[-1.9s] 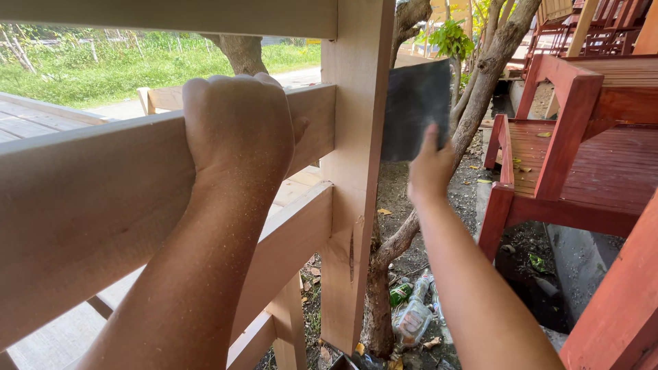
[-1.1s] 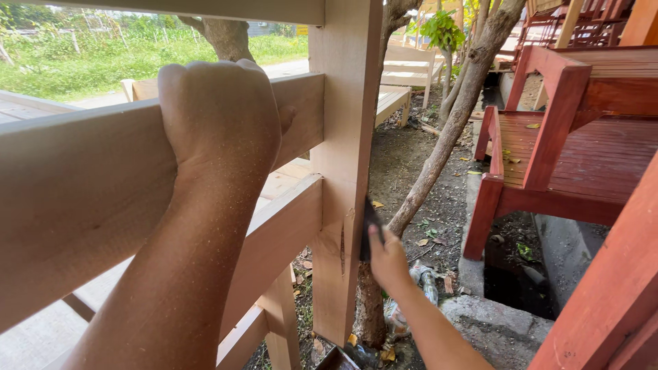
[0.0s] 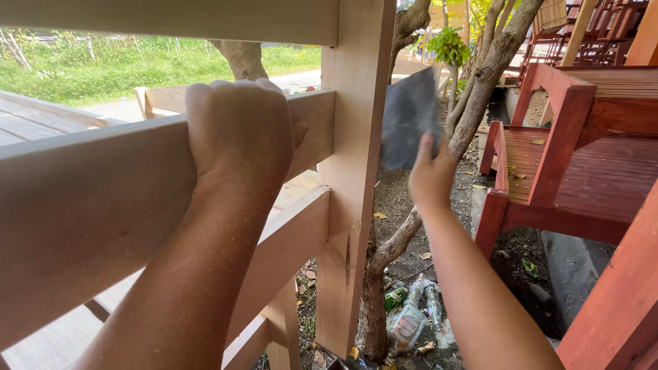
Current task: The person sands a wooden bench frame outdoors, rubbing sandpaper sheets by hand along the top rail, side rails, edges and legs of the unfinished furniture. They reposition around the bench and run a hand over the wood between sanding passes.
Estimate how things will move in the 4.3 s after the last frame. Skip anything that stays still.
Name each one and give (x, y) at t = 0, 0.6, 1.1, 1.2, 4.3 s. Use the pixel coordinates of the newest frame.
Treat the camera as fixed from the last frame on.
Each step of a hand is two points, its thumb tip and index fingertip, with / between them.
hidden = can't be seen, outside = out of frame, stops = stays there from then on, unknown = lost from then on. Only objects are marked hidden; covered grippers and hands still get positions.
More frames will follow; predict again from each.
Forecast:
sandpaper sheet, dark grey with tan backing: (410, 118) (383, 187) (380, 168) (380, 175) (367, 246)
left hand: (302, 126)/(257, 116) (294, 129)/(244, 129) (288, 126)/(234, 125) (286, 125)/(230, 129) (338, 219)/(353, 173)
right hand: (411, 121)/(399, 129) (377, 176)/(363, 176) (374, 153)/(355, 153) (377, 158)/(359, 157) (381, 277)/(366, 256)

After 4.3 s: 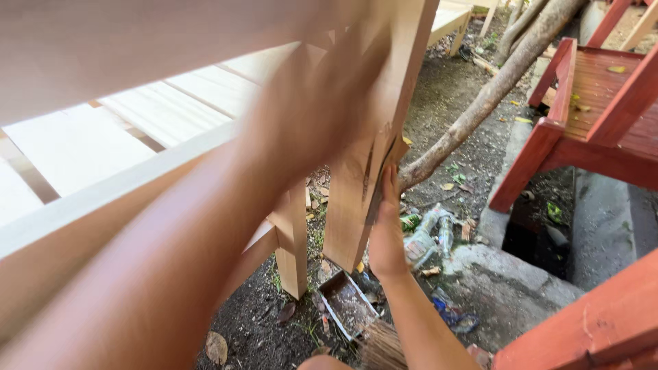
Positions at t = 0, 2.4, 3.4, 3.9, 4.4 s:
sandpaper sheet, dark grey with tan backing: (392, 164) (343, 271) (355, 253) (305, 240) (344, 223)
right hand: (403, 200)/(388, 176) (336, 259)/(359, 244) (352, 205)/(405, 173) (408, 231)/(404, 226) (375, 177)/(379, 173)

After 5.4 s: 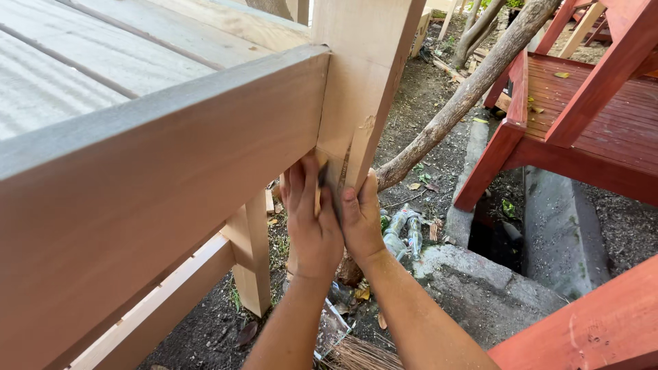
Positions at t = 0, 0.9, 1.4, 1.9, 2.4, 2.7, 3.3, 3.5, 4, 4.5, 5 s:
sandpaper sheet, dark grey with tan backing: (319, 180) (303, 238) (302, 236) (294, 204) (305, 202) (287, 253) (304, 187) (293, 229) (306, 238) (304, 259) (288, 211)
left hand: (323, 206)/(308, 174) (316, 245)/(305, 224) (301, 234)/(301, 219) (291, 219)/(296, 232) (295, 202)/(306, 214) (292, 250)/(304, 251) (329, 197)/(319, 171) (325, 221)/(317, 191) (340, 248)/(337, 219) (315, 251)/(300, 230) (292, 205)/(301, 232)
right hand: (349, 191)/(351, 174) (354, 193)/(352, 172) (358, 194)/(356, 168) (336, 194)/(357, 172) (335, 194)/(360, 173) (335, 194)/(358, 173) (366, 198)/(364, 172) (366, 195)/(362, 170) (366, 191)/(357, 169) (378, 206)/(361, 188) (338, 218)/(360, 208)

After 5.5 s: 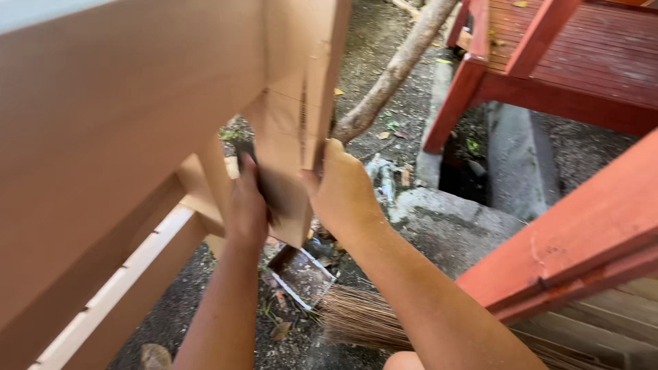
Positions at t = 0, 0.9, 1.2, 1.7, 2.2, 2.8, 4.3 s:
sandpaper sheet, dark grey with tan backing: (250, 170) (279, 236) (324, 246) (378, 159) (327, 104) (347, 117) (362, 49)
left hand: (245, 173)/(261, 185) (302, 256)/(311, 225) (315, 261)/(315, 251) (251, 128)/(248, 59) (179, 72)/(113, 17) (181, 76)/(121, 18) (175, 66)/(145, 38)
right hand: (303, 170)/(320, 158) (378, 188)/(379, 191) (369, 226)/(356, 224) (372, 176)/(382, 151) (297, 135)/(312, 89) (308, 119)/(296, 67) (323, 67)/(283, 14)

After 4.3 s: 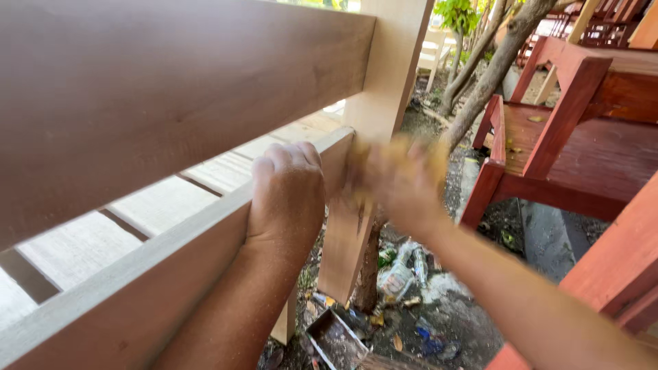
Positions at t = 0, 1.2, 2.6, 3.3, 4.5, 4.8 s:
sandpaper sheet, dark grey with tan backing: (399, 166) (363, 137) (393, 246) (350, 274) (374, 239) (412, 104)
right hand: (374, 175)/(353, 147) (334, 146)/(339, 111) (409, 240)/(397, 233) (339, 290)/(332, 265) (369, 222)/(365, 219) (403, 105)/(389, 96)

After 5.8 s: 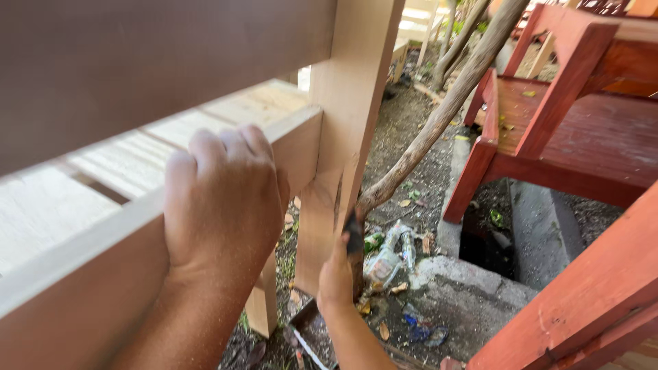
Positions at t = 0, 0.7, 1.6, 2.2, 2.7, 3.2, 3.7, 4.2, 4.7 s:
sandpaper sheet, dark grey with tan backing: (354, 232) (392, 95) (383, 125) (390, 114) (377, 153) (400, 84) (393, 119) (394, 138) (394, 120)
right hand: (347, 234)/(329, 233) (388, 92)/(350, 93) (382, 103)/(364, 100) (383, 108)/(357, 109) (360, 149)/(362, 142) (399, 46)/(356, 50) (395, 83)/(366, 79) (405, 69)/(368, 64) (400, 68)/(367, 64)

